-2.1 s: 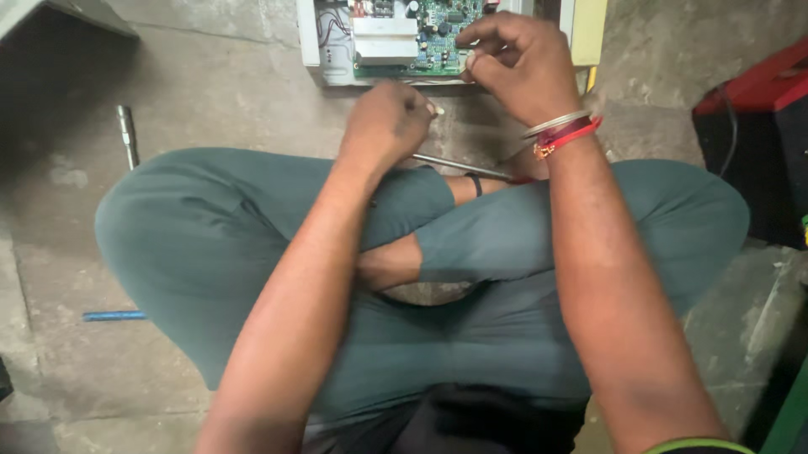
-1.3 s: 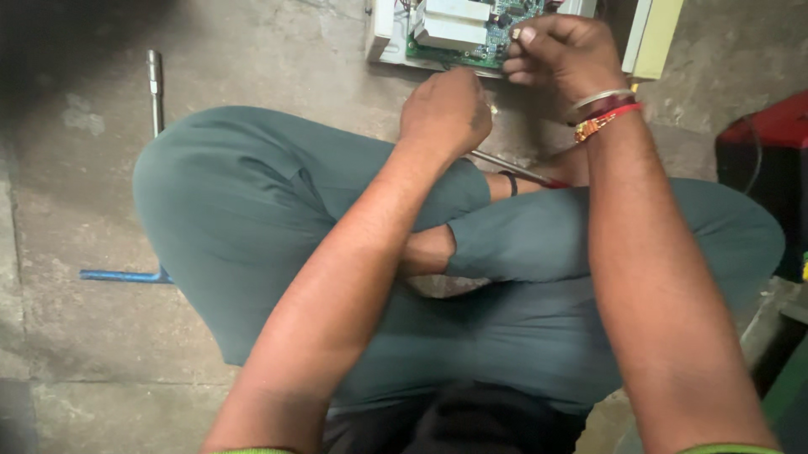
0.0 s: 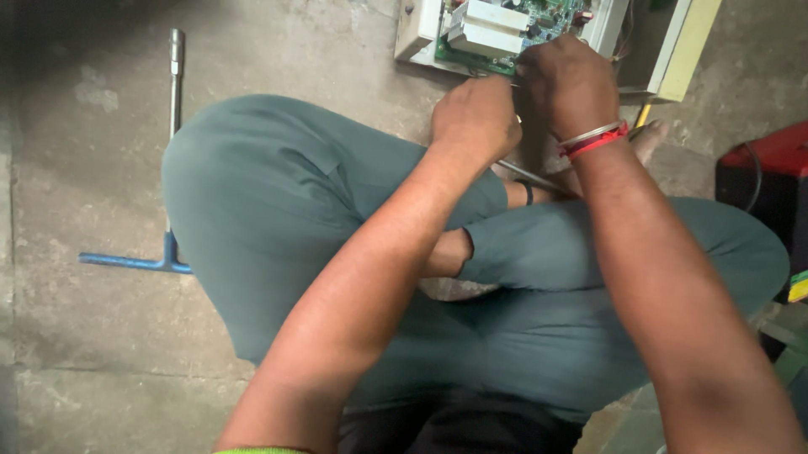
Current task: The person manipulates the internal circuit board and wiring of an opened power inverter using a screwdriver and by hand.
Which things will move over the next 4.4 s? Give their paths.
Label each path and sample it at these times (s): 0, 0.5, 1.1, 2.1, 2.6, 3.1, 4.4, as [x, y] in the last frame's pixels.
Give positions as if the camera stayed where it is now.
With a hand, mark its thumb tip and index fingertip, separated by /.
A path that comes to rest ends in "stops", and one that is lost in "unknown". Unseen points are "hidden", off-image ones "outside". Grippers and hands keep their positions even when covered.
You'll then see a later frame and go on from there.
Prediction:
right hand: [532, 73]/[530, 65] [536, 74]/[532, 66] [529, 69]/[532, 67] [527, 75]/[531, 68] [527, 73]/[528, 66] [530, 67]/[526, 61] [539, 91]/[530, 68]

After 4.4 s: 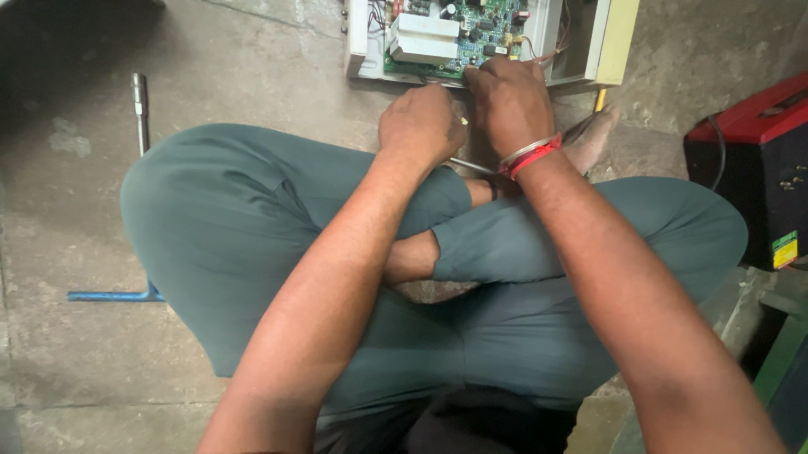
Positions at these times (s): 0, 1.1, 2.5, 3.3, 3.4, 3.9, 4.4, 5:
small white connector with thin wires: [463, 121] [463, 121] [471, 122] [485, 130] [491, 117] hidden hidden [506, 76]
left hand: [456, 114]/[442, 112] [450, 117]/[440, 111] [460, 116]/[454, 116] [469, 137]/[470, 120] [475, 135]/[478, 110] [476, 133]/[485, 101] [500, 116]/[512, 99] [494, 114]/[507, 74]
right hand: [478, 90]/[466, 70] [478, 92]/[464, 71] [531, 142]/[528, 125] [459, 169]/[453, 163] [454, 169]/[463, 180] [443, 187]/[470, 190] [446, 184]/[448, 179] [510, 93]/[503, 76]

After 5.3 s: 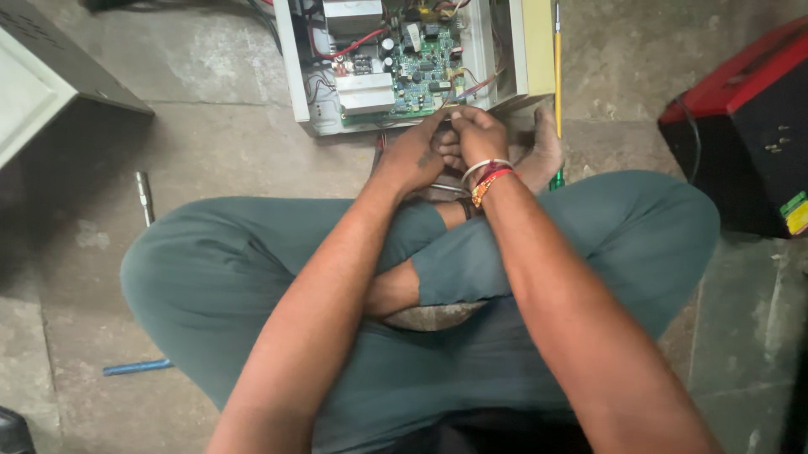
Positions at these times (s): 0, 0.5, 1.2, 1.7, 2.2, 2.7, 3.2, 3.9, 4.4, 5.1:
small white connector with thin wires: [451, 112] [457, 119] [433, 117] [435, 115] [444, 111] [447, 107] [450, 102] stops
left hand: [435, 153]/[446, 106] [433, 151]/[448, 119] [426, 138]/[430, 112] [430, 139]/[429, 118] [432, 143]/[436, 109] [430, 154]/[446, 106] [421, 152]/[444, 109] [433, 144]/[434, 121] [430, 154]/[428, 104] [430, 158]/[432, 106]
right hand: [455, 115]/[450, 111] [457, 118]/[450, 118] [437, 117]/[448, 117] [437, 113]/[442, 118] [444, 113]/[443, 123] [454, 105]/[448, 128] [487, 93]/[479, 115] [464, 108]/[460, 93] [466, 93]/[468, 96] [465, 96]/[468, 98]

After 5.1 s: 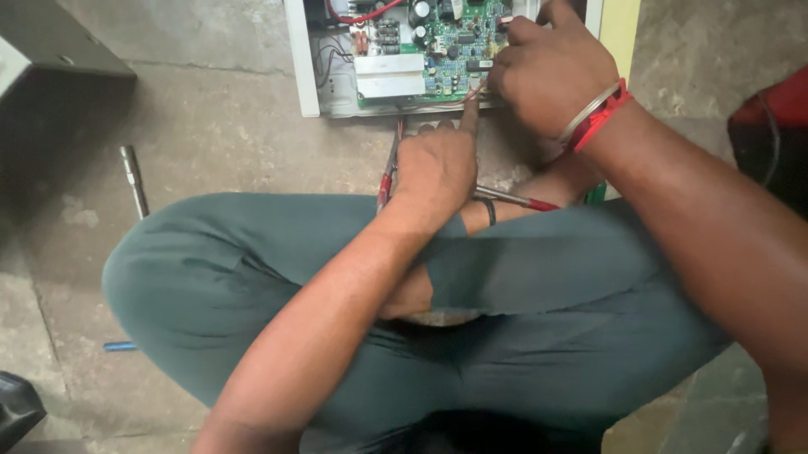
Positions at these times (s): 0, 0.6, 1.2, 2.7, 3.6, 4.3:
left hand: [458, 152]/[468, 91] [459, 152]/[470, 95] [465, 150]/[473, 94] [471, 139]/[473, 90] [471, 159]/[470, 97] [475, 156]/[470, 92]
right hand: [510, 85]/[512, 86] [515, 79]/[523, 82] [510, 82]/[510, 79] [537, 39]/[529, 28] [626, 10]/[608, 1] [524, 26]/[523, 33]

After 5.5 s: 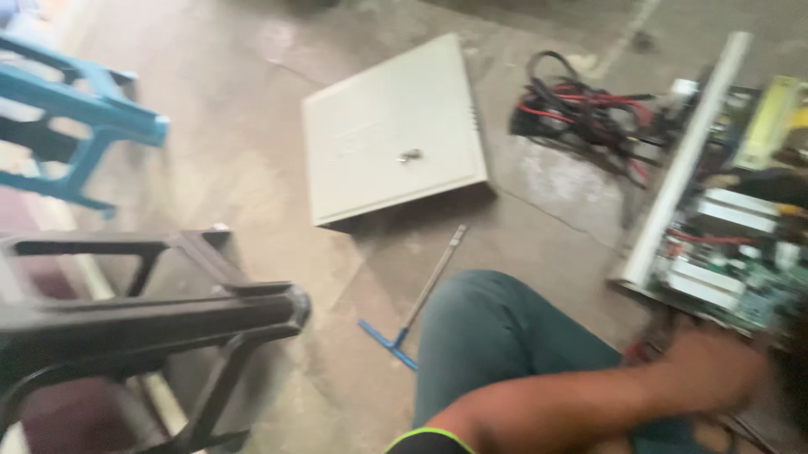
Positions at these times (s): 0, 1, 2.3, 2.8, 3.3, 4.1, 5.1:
green screwdriver handle: outside outside outside outside outside outside [804, 385]
left hand: [759, 389]/[777, 329] [765, 377]/[782, 316] [775, 386]/[791, 320] [771, 391]/[791, 324] [781, 393]/[800, 333] outside [758, 384]/[794, 359]
right hand: [760, 246]/[764, 243] outside outside outside outside outside outside

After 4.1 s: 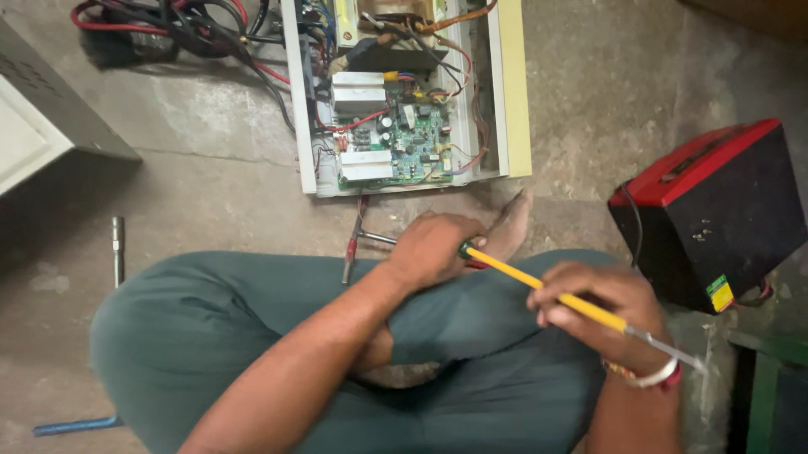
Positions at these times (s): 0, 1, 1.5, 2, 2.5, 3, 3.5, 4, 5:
yellow screwdriver shaft: [581, 306] [516, 263] [481, 239] [482, 240] [477, 236] [478, 237] [482, 240] [483, 241] [485, 233]
green screwdriver handle: [466, 250] [438, 224] [434, 199] [434, 201] [429, 202] [430, 205] [435, 206] stops
left hand: [468, 258]/[481, 234] [425, 232]/[434, 200] [453, 202]/[462, 199] [455, 205]/[463, 207] [456, 209]/[466, 191] [457, 213]/[470, 186] [460, 219]/[474, 195] [460, 219]/[473, 195] [458, 218]/[466, 179]
right hand: [547, 307]/[543, 298] [495, 225]/[489, 193] [462, 202]/[450, 191] [466, 204]/[447, 190] [465, 202]/[452, 183] [465, 199]/[454, 183] [466, 199]/[454, 187] [466, 198]/[454, 186] [473, 189]/[465, 179]

